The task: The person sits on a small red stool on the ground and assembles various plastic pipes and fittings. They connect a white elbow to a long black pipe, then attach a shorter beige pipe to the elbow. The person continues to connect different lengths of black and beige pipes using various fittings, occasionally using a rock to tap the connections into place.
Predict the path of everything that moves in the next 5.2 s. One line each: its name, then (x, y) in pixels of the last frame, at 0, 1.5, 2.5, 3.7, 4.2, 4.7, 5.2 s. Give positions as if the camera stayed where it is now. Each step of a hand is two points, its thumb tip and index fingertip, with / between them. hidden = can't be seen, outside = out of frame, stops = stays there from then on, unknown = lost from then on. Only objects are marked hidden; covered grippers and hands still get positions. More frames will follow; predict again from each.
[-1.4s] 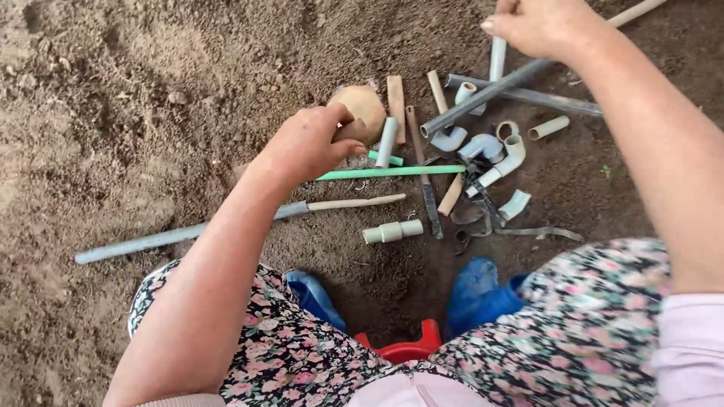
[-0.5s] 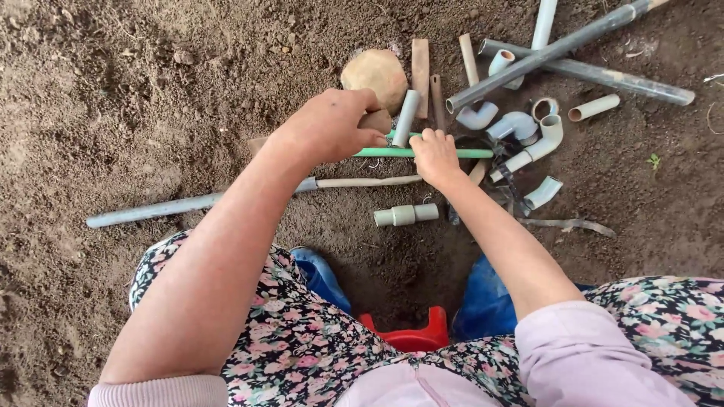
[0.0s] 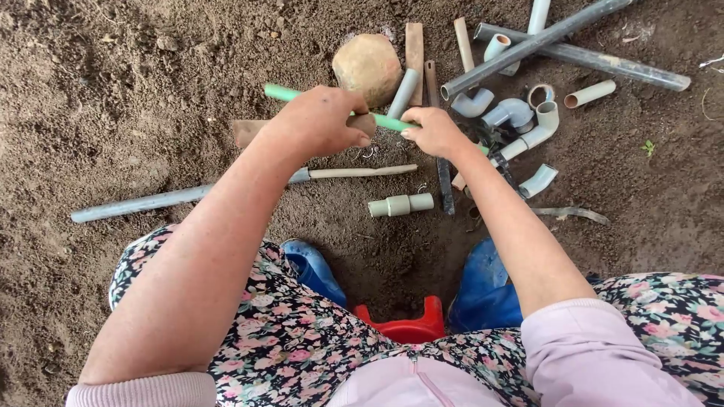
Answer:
long green pipe: (379, 120) (334, 118) (276, 105) stops
black rubber strip: (493, 145) (499, 136) (542, 110) (481, 135) (449, 133) (455, 136) (455, 136)
left hand: (366, 147)/(365, 121) (356, 125)/(356, 111) (301, 123)/(310, 130) (356, 127)/(359, 88) (361, 138)/(362, 105) (367, 134)/(372, 100) (374, 138)/(375, 104)
right hand: (401, 130)/(399, 120) (480, 140)/(504, 143) (545, 98)/(552, 107) (504, 102)/(502, 108) (464, 73)/(464, 91) (507, 91)/(511, 92) (500, 110)/(523, 98)

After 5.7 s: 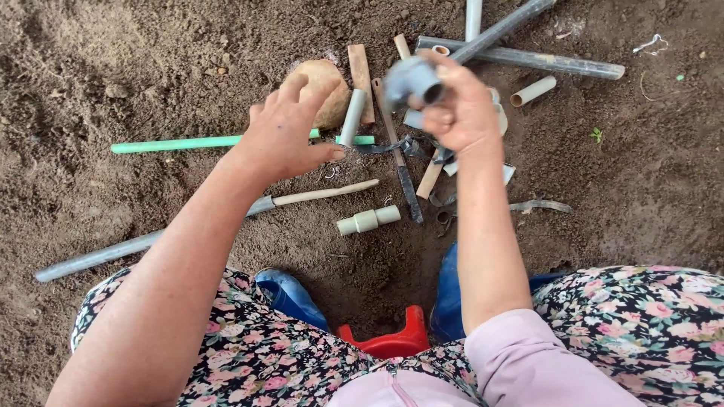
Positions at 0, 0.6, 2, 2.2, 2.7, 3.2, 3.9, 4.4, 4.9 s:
blue-grey threaded elbow fitting: (412, 83) (346, 164) (383, 192) stops
white elbow with short pipe: (499, 122) (480, 135) (367, 127) (365, 140) (348, 162) (364, 121) (346, 108) (362, 119) (355, 134)
long black pipe with pink extension: (523, 15) (523, 15) (547, 5) outside (569, 11) (566, 17) (564, 15) (566, 42) (572, 81)
left hand: (344, 158)/(341, 82) (328, 192)/(321, 154) (369, 139)/(356, 92) (369, 151)/(357, 102) (354, 154)/(354, 120) (359, 141)/(365, 86) (374, 123)/(366, 109) (378, 123)/(369, 91) (366, 158)/(363, 138)
right hand: (426, 75)/(414, 64) (476, 114)/(500, 98) (424, 75)/(419, 86) (419, 64)/(423, 71) (402, 86)/(401, 83) (410, 90)/(404, 90) (398, 90)/(390, 86) (384, 99)/(379, 94) (509, 63)/(484, 83)

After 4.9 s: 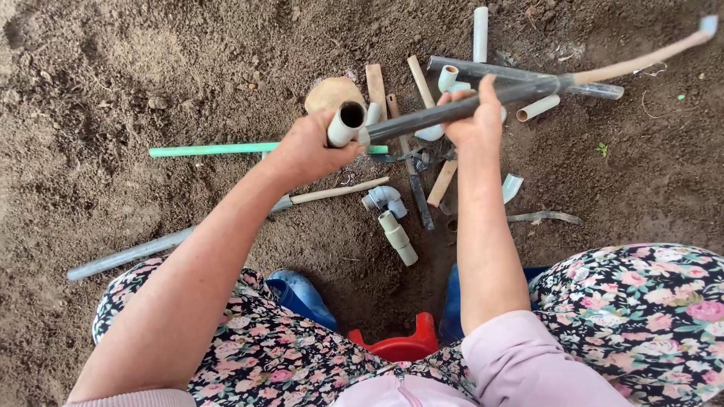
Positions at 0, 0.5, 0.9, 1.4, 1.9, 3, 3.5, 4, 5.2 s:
white elbow with short pipe: (346, 125) (337, 131) (293, 110) (268, 135) (202, 172) (296, 132) (260, 128) (195, 96) (124, 202)
long black pipe with pink extension: (549, 85) (585, 69) (588, 81) (606, 57) (520, 36) (560, 110) (552, 97) (527, 98) (398, 105)
left hand: (360, 153)/(358, 136) (359, 146)/(363, 143) (330, 129)/(318, 116) (389, 173)/(392, 140) (332, 138)/(313, 126) (294, 179)/(254, 156) (280, 112)/(274, 133) (221, 53)/(145, 36) (310, 158)/(322, 129)
right hand: (496, 74)/(474, 93) (493, 65)/(497, 71) (463, 70)/(458, 74) (438, 62)/(439, 83) (477, 44)/(462, 53) (594, 75)/(577, 92) (577, 67)/(578, 77) (518, 69)/(521, 82) (454, 79)/(452, 74)

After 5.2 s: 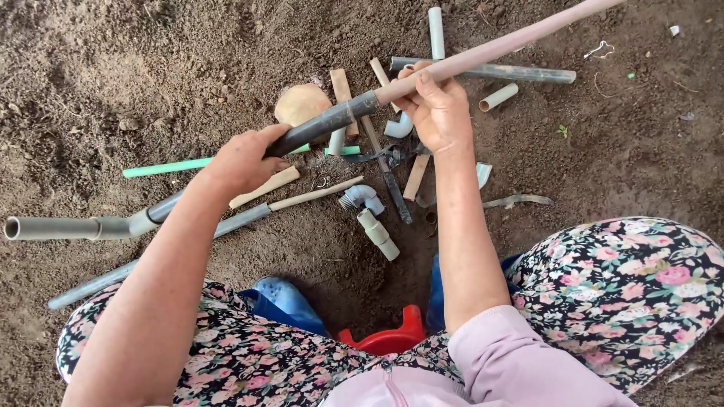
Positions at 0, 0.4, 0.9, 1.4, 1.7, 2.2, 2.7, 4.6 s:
white elbow with short pipe: (85, 228) (75, 226) (36, 280) outside (2, 274) (2, 268) (50, 241) hidden
long black pipe with pink extension: (368, 103) (361, 100) (303, 142) (279, 147) (279, 151) (268, 147) (243, 121) (246, 192)
grey pipe with beige extension: (232, 224) (232, 224) (232, 224) (232, 224) (232, 224) (222, 222) (202, 86) (536, 118)
left hand: (284, 163)/(293, 133) (272, 161)/(281, 129) (261, 183)/(267, 156) (231, 181)/(241, 165) (237, 189)/(234, 163) (228, 187)/(226, 160) (208, 170)/(220, 150) (203, 197)/(203, 168)
right hand: (420, 74)/(418, 70) (419, 69)/(419, 65) (376, 107)/(376, 101) (348, 124)/(342, 125) (317, 205)/(315, 193) (319, 198)/(317, 194) (365, 151)/(363, 143) (398, 113)/(402, 117)

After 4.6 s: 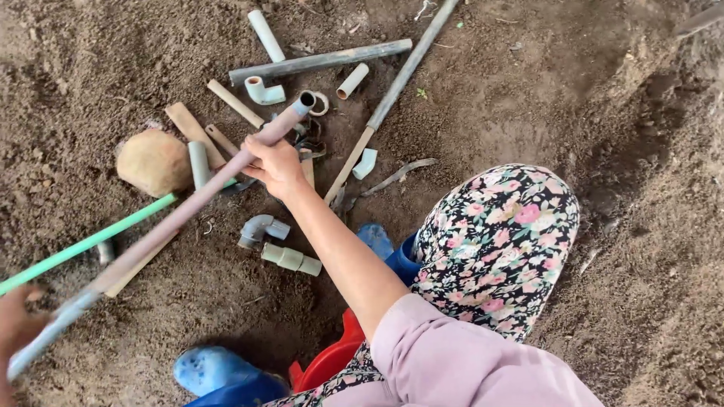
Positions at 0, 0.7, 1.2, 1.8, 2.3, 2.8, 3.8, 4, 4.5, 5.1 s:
white elbow with short pipe: hidden outside outside outside outside outside (137, 267) (159, 250) (167, 249) (160, 256)
long black pipe with pink extension: (96, 289) (34, 316) (81, 305) (103, 290) (87, 293) (104, 253) (318, 90) (313, 94) (319, 100) (318, 103)
left hand: (64, 309)/(49, 275) (194, 194)/(184, 168) (222, 203)/(201, 175) (98, 306)/(122, 306) (56, 327)/(83, 300) (70, 281)/(82, 266) (150, 256)/(126, 258) (171, 242)/(152, 241) (184, 241)/(156, 241) (167, 237)/(116, 249)
right hand: (244, 136)/(255, 136) (227, 151)/(237, 128) (273, 111)/(281, 109) (286, 101)/(287, 109) (290, 79)/(294, 89) (277, 99)/(279, 101) (315, 66)/(312, 83) (338, 96)/(342, 100) (358, 136)/(388, 119) (352, 129)/(361, 129)

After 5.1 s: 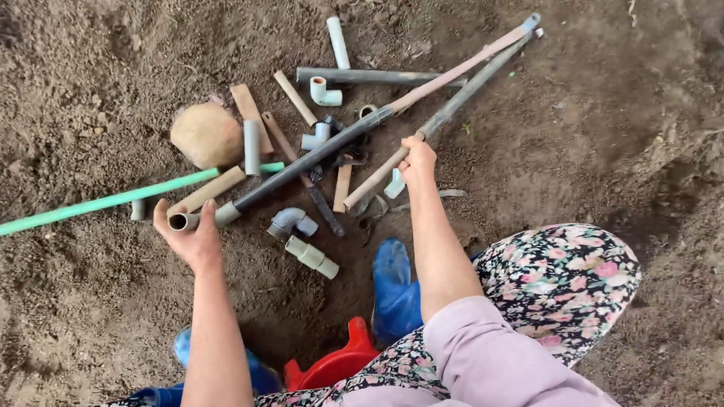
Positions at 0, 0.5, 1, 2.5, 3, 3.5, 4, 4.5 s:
long black pipe with pink extension: (387, 111) (385, 116) (370, 124) (371, 126) (369, 129) (367, 128) (370, 126) (377, 125)
grey pipe with beige extension: (443, 115) (538, 142) hidden outside outside outside (11, 235) (9, 216)
left hand: (213, 203)/(163, 203) (205, 197)/(160, 197) (213, 205)/(201, 197) (216, 197)/(201, 190) (209, 197)/(193, 186) (215, 195)/(204, 188) (216, 193)/(206, 184) (163, 201)/(139, 159)
right hand: (404, 142)/(411, 144) (405, 71)/(409, 73) (225, 136)/(221, 125) (156, 216)/(159, 209) (162, 220)/(162, 206) (162, 217)/(173, 199) (175, 219)/(177, 198) (198, 216)/(174, 200)

